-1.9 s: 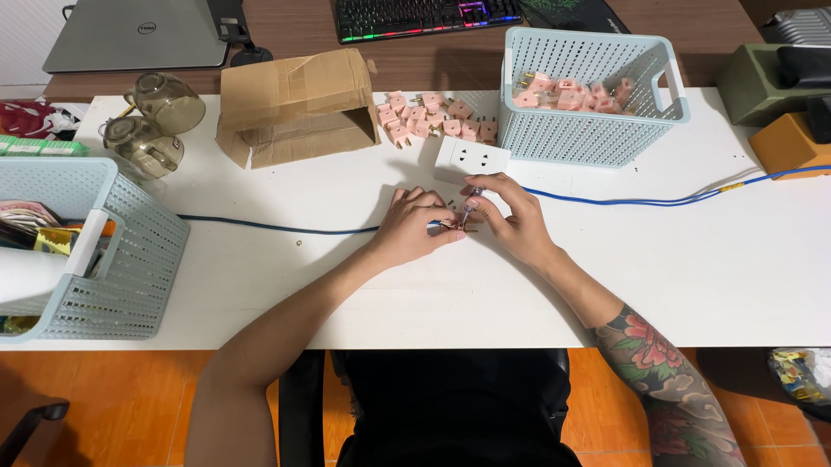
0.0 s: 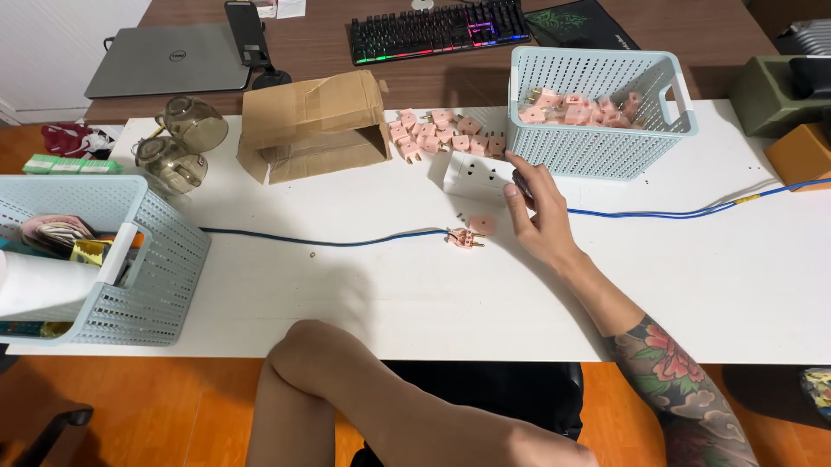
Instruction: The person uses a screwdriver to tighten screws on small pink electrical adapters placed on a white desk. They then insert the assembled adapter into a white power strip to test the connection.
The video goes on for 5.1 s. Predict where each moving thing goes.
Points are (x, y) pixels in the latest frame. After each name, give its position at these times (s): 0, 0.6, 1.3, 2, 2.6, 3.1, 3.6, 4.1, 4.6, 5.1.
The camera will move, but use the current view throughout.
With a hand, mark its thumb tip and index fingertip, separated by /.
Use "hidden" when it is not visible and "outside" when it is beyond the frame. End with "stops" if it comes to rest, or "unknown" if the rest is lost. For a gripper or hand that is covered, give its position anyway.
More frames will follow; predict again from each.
clear-handled tester screwdriver: (522, 185) (519, 207) (508, 223) (506, 222) (498, 221) (501, 215) (495, 221) (482, 232) (479, 215) (465, 215)
pink plug body on blue cable: (464, 237) (464, 237) (464, 237) (464, 237) (454, 237) (451, 227) (449, 224) (449, 218) (449, 212) (422, 183)
pink plug cover: (482, 224) (482, 224) (482, 224) (475, 228) (469, 220) (469, 204) (462, 207) (452, 216) (452, 210) (423, 182)
left hand: (450, 378)/(452, 369) (434, 368)/(435, 364) unknown
right hand: (511, 186)/(506, 155) (500, 194)/(493, 182) (492, 214)/(485, 208) (481, 220)/(485, 210) (472, 232)/(478, 214) (473, 221)/(477, 200) (467, 223)/(467, 200) (458, 231)/(457, 210) (452, 219)/(453, 205) (458, 213)/(454, 205)

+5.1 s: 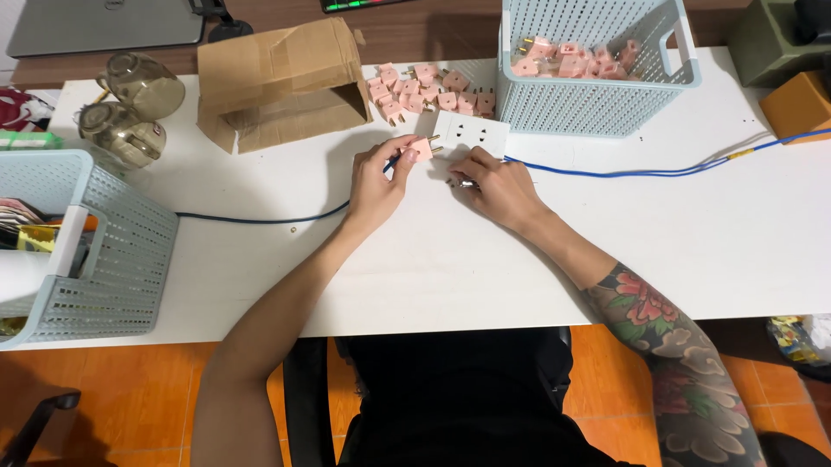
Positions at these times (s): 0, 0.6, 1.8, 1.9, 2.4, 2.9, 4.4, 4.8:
pink plug body on blue cable: (422, 150) (426, 156) (437, 173) (437, 173) (441, 174) (426, 155) (436, 169) (437, 169)
pink plug cover: (422, 149) (426, 156) (437, 173) (437, 173) (441, 174) (425, 155) (435, 169) (437, 169)
left hand: (414, 153)/(417, 140) (420, 160)/(421, 144) (433, 178)/(443, 160) (434, 178)/(444, 161) (441, 184)/(447, 159) (423, 160)/(424, 146) (439, 181)/(435, 168) (436, 181)/(435, 168)

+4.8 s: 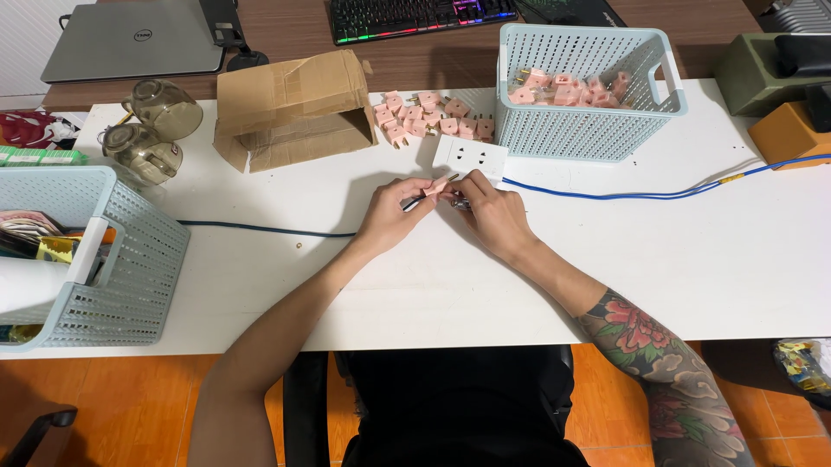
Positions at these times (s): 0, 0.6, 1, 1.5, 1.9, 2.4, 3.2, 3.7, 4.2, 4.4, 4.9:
clear-handled tester screwdriver: (461, 202) (458, 206) (459, 206) (473, 175) (506, 167) (468, 186) (453, 183) (454, 186) (457, 176) (455, 180) (459, 186)
pink plug body on blue cable: (436, 187) (435, 189) (435, 189) (439, 192) (422, 164) (417, 160) (420, 162) (420, 164) (418, 160) (421, 161) (424, 163)
pink plug cover: (436, 187) (435, 189) (435, 189) (439, 192) (422, 164) (417, 160) (420, 162) (420, 164) (418, 160) (421, 161) (424, 163)
left hand: (435, 199)/(435, 186) (435, 201)/(436, 186) (436, 202)/(439, 187) (438, 200)/(438, 186) (417, 175)/(416, 164) (412, 168)/(414, 159) (418, 171)/(417, 162) (418, 174)/(415, 164) (415, 173)/(411, 164) (417, 176)/(411, 166) (418, 179)/(413, 171)
right hand: (457, 204)/(456, 193) (450, 200)/(455, 195) (451, 200)/(456, 194) (454, 188)/(466, 174) (485, 171)/(493, 160) (465, 189)/(463, 178) (466, 192)/(457, 189) (464, 196)/(454, 195) (468, 184)/(463, 180) (461, 190)/(463, 183) (454, 190)/(456, 184)

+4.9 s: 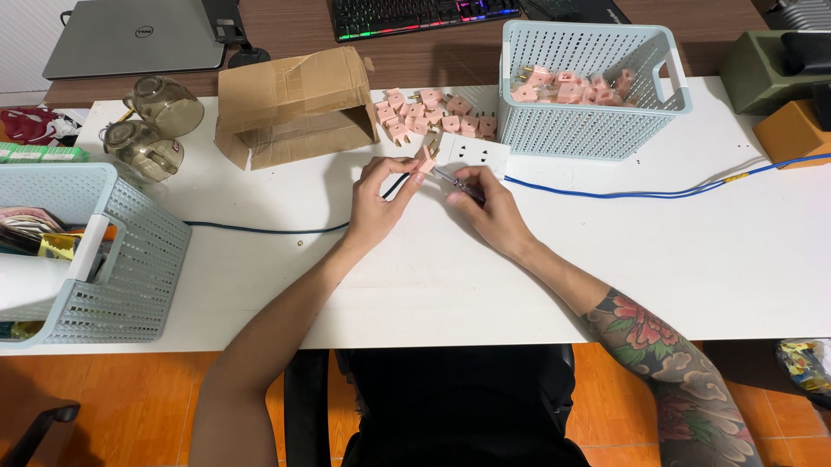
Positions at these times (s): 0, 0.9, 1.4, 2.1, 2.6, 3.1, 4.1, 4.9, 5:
clear-handled tester screwdriver: (461, 184) (462, 183) (463, 182) (458, 181) (449, 184) (444, 191) (457, 200) hidden hidden
pink plug body on blue cable: (426, 161) (422, 159) (423, 157) (424, 160) (419, 159) (417, 164) (413, 162) (427, 193) (424, 192)
pink plug cover: (426, 161) (422, 159) (423, 157) (424, 160) (419, 159) (417, 164) (413, 162) (427, 193) (424, 192)
white power strip: (473, 156) (473, 156) (473, 156) (473, 156) (473, 156) (473, 156) (460, 156) (449, 214) (449, 215)
left hand: (419, 176)/(415, 169) (417, 176)/(412, 169) (415, 175)/(410, 168) (418, 176)/(414, 171) (408, 173)/(407, 170) (404, 172)/(405, 170) (399, 169)/(406, 165) (415, 188)/(432, 199) (418, 190)/(430, 201)
right hand: (456, 188)/(457, 182) (456, 188)/(460, 175) (459, 188)/(462, 177) (457, 186)/(457, 181) (454, 190)/(450, 197) (453, 193)/(446, 210) (463, 181)/(465, 145) (447, 237)/(447, 185) (448, 237)/(448, 185)

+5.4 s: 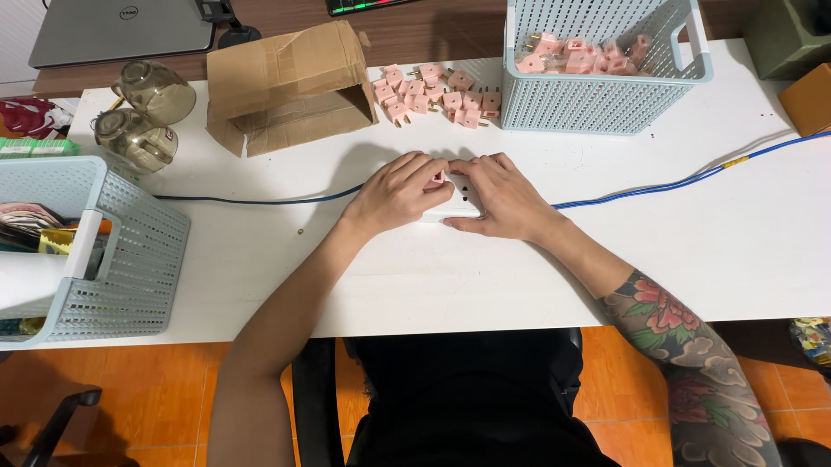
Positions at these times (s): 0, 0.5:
left hand: (441, 177)/(445, 184) (445, 193)/(441, 158)
right hand: (449, 221)/(448, 166) (448, 221)/(452, 187)

